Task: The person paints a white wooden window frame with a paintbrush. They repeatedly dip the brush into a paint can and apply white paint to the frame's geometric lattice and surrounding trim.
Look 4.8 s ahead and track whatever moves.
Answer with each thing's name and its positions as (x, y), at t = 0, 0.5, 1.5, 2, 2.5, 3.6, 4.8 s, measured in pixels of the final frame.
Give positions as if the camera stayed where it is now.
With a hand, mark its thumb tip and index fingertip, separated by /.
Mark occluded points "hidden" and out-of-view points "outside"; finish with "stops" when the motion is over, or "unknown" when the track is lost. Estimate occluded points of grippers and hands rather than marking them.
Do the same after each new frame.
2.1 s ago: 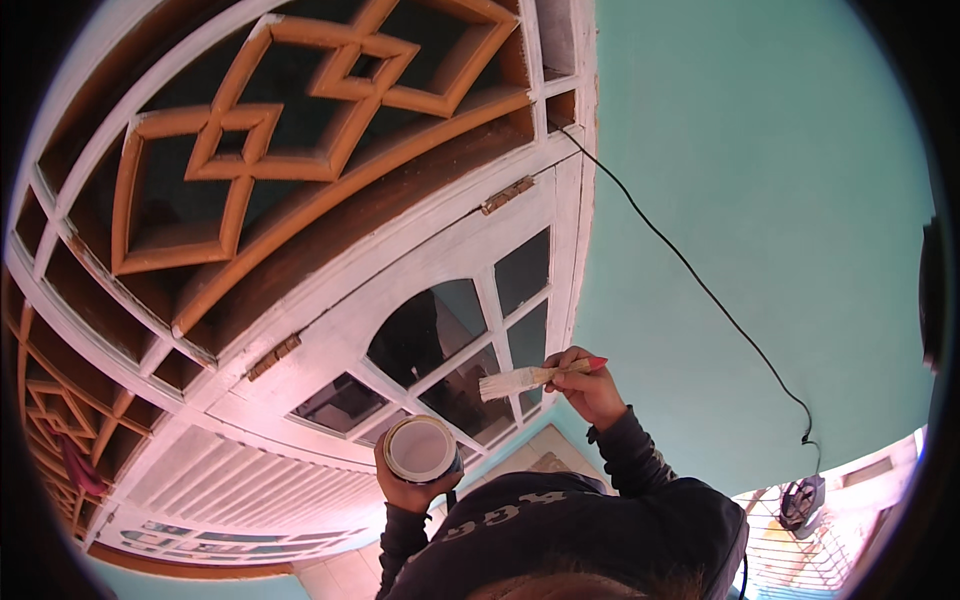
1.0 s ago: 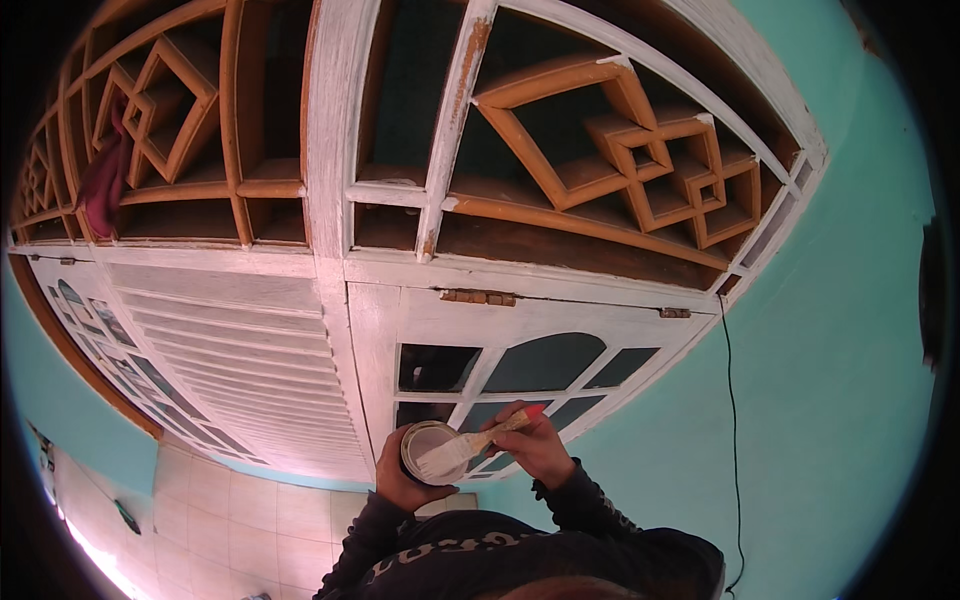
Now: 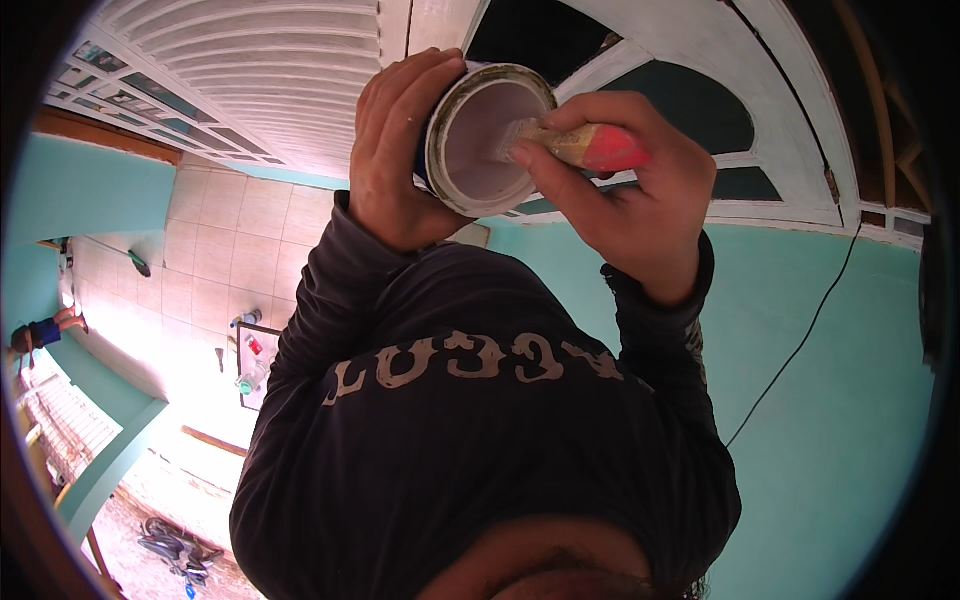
open can of white paint: (486, 141) (457, 168) (442, 194) (440, 189) (438, 191) (444, 182) (451, 181)
wooden paintbrush with red tip: (558, 144) (560, 150) (467, 157) (459, 173) (461, 192) (506, 174) (551, 187)
left hand: (499, 173)/(452, 51) (491, 225)/(433, 109) (474, 229)/(408, 145) (472, 222)/(401, 135) (470, 227)/(396, 136) (478, 210)/(437, 126) (475, 210)/(428, 120)
right hand: (522, 156)/(551, 121) (545, 164)/(581, 128) (460, 179)/(471, 132) (457, 194)/(459, 166) (459, 197)/(464, 176) (516, 171)/(541, 153) (614, 215)/(600, 209)

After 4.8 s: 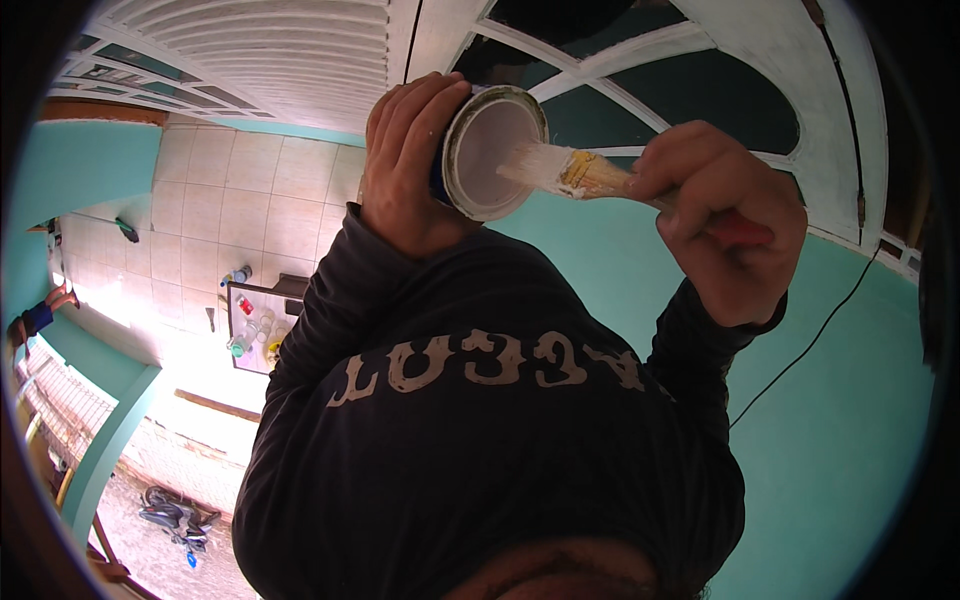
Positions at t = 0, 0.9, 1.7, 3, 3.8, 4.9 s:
open can of white paint: (483, 151) (496, 141) (485, 125) (482, 110) (478, 111) (512, 125)
wooden paintbrush with red tip: (615, 180) (600, 157) (624, 158) (613, 139) (595, 157) (612, 144)
left hand: (504, 182)/(464, 80) (505, 169)/(481, 75) (488, 166)/(459, 57) (487, 151)/(454, 42) (486, 147)/(448, 41) (533, 184)/(489, 55)
right hand: (677, 220)/(673, 218) (622, 166)/(642, 146) (698, 165)/(686, 144) (643, 175)/(663, 158) (638, 184)/(636, 184) (657, 157)/(654, 146)

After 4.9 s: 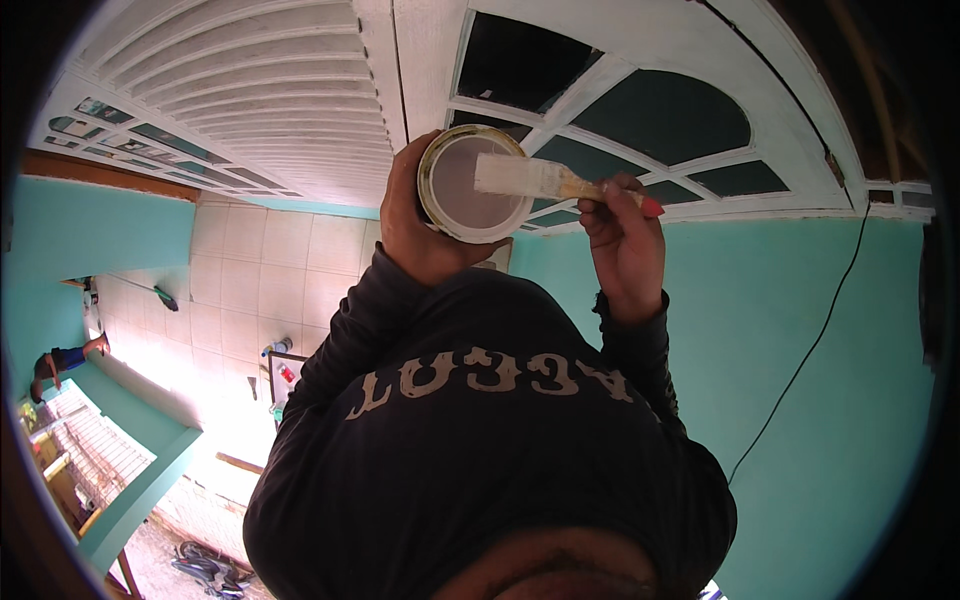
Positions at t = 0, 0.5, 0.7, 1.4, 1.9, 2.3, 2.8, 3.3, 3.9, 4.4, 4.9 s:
open can of white paint: (474, 184) (503, 154) (509, 148) (492, 134) (464, 157) (466, 152) (457, 141) (450, 143) (448, 147) stops
wooden paintbrush with red tip: (570, 184) (591, 177) (608, 174) hidden hidden hidden hidden hidden hidden hidden hidden
left hand: (505, 233)/(444, 130) (524, 222)/(486, 101) (533, 222)/(488, 88) (523, 206)/(469, 77) (500, 223)/(451, 110) (498, 217)/(448, 100) (491, 211)/(442, 89) (479, 209)/(435, 91) (477, 212)/(433, 97) (475, 216)/(433, 105) (473, 218)/(427, 108)
right hand: (613, 186)/(610, 176) (600, 190)/(604, 172) (626, 183)/(627, 164) unknown

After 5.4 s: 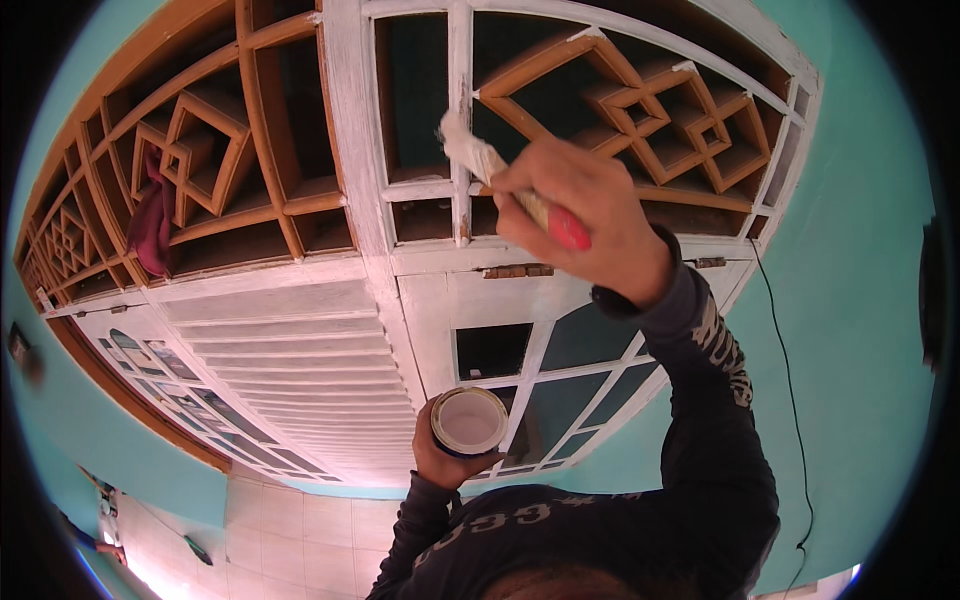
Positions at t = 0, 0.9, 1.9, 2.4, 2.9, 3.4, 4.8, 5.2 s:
wooden paintbrush with red tip: (507, 180) (529, 154) (534, 97) (501, 113) (528, 90) (535, 98) (528, 207) (541, 239)
right hand: (507, 184)/(512, 164) (525, 181)/(530, 159) (517, 102)/(528, 95) (494, 111)/(498, 91) (510, 113)/(519, 99) (524, 89)/(535, 77) (523, 227)/(531, 212) (530, 255)/(534, 239)

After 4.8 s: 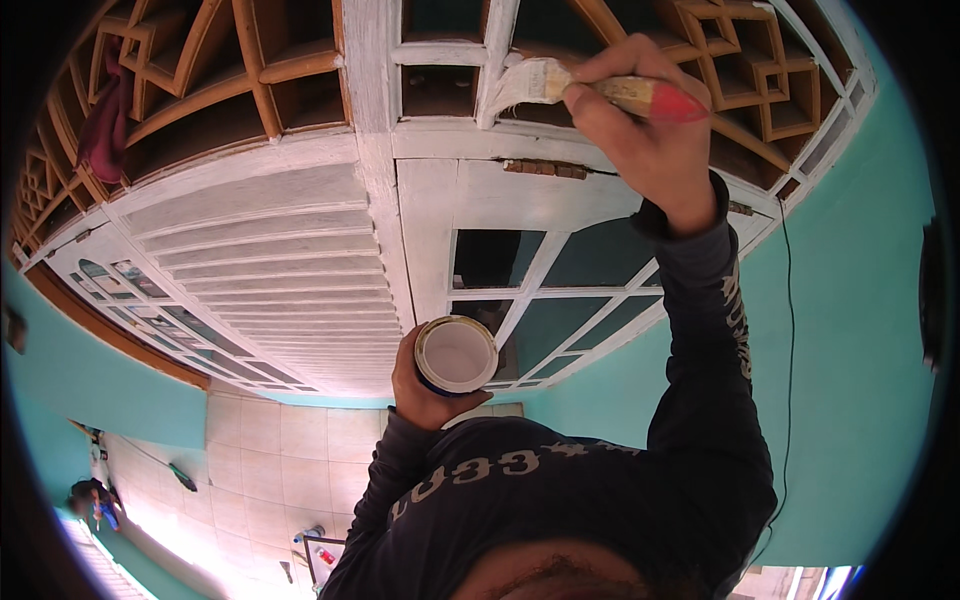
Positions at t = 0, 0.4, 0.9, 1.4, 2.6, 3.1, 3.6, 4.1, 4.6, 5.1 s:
open can of white paint: (456, 355) (459, 355) (459, 356) (461, 354) (456, 365) (461, 368) (471, 364) (557, 345) (573, 333) (568, 326)
wooden paintbrush with red tip: (585, 90) (594, 131) (584, 130) (501, 67) (443, 130) (449, 129) (621, 288) (671, 339) (651, 353) (647, 331)
left hand: (487, 394)/(432, 323) (488, 397)/(434, 323) (490, 396)/(437, 323) (492, 391)/(435, 324) (494, 397)/(431, 333) (496, 403)/(436, 337) (498, 401)/(449, 331) (559, 399)/(553, 305) (577, 383)/(570, 299) (578, 364)/(563, 284)
right hand: (574, 112)/(587, 97) (576, 148)/(585, 129) (559, 148)/(571, 129) (478, 91)/(491, 65) (393, 94)/(399, 63) (416, 81)/(427, 54) (636, 296)/(634, 280) (678, 357)/(670, 349) (658, 361)/(660, 353) (651, 340)/(657, 332)

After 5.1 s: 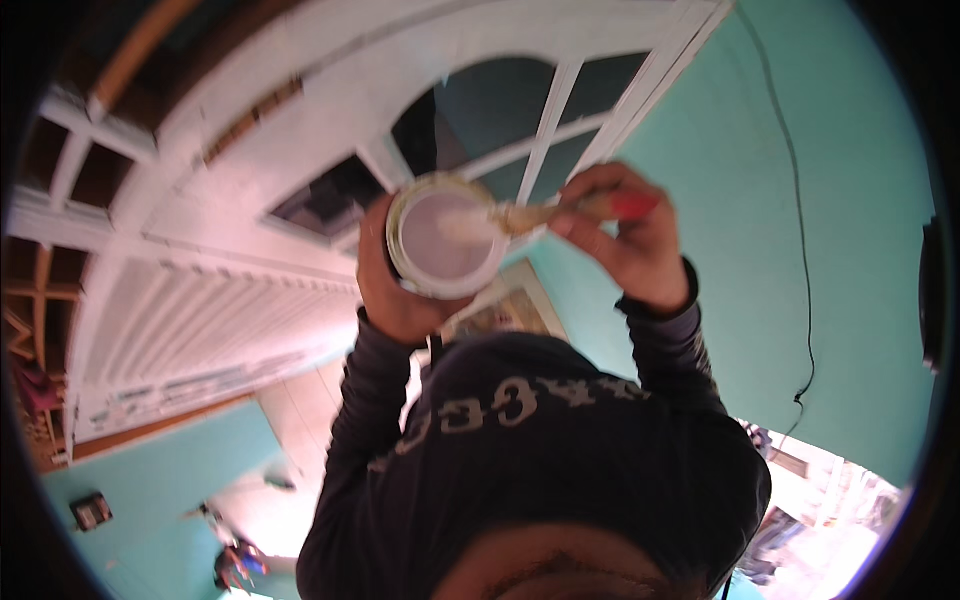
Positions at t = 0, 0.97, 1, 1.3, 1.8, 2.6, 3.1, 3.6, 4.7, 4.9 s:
open can of white paint: (444, 237) (419, 262) (419, 261) (411, 263) (407, 268) (392, 272) stops
wooden paintbrush with red tip: (540, 216) (450, 258) (446, 249) (440, 261) (427, 250) (426, 249) (415, 246) (423, 251) (409, 252) (426, 254)
left hand: (481, 273)/(412, 193) (457, 287)/(356, 218) (457, 288)/(356, 219) (450, 286)/(350, 223) (445, 286)/(346, 230) (431, 286)/(355, 236) (432, 281)/(352, 233) (427, 277)/(347, 231) (430, 277)/(349, 239) (429, 279)/(347, 241)
right hand: (550, 227)/(556, 211) (464, 261)/(441, 259) (464, 252)/(441, 249) (450, 263)/(432, 258) (434, 269)/(425, 253) (452, 238)/(435, 232) (445, 246)/(430, 235) (456, 250)/(432, 242) (393, 247)/(426, 229) (414, 240)/(453, 227)

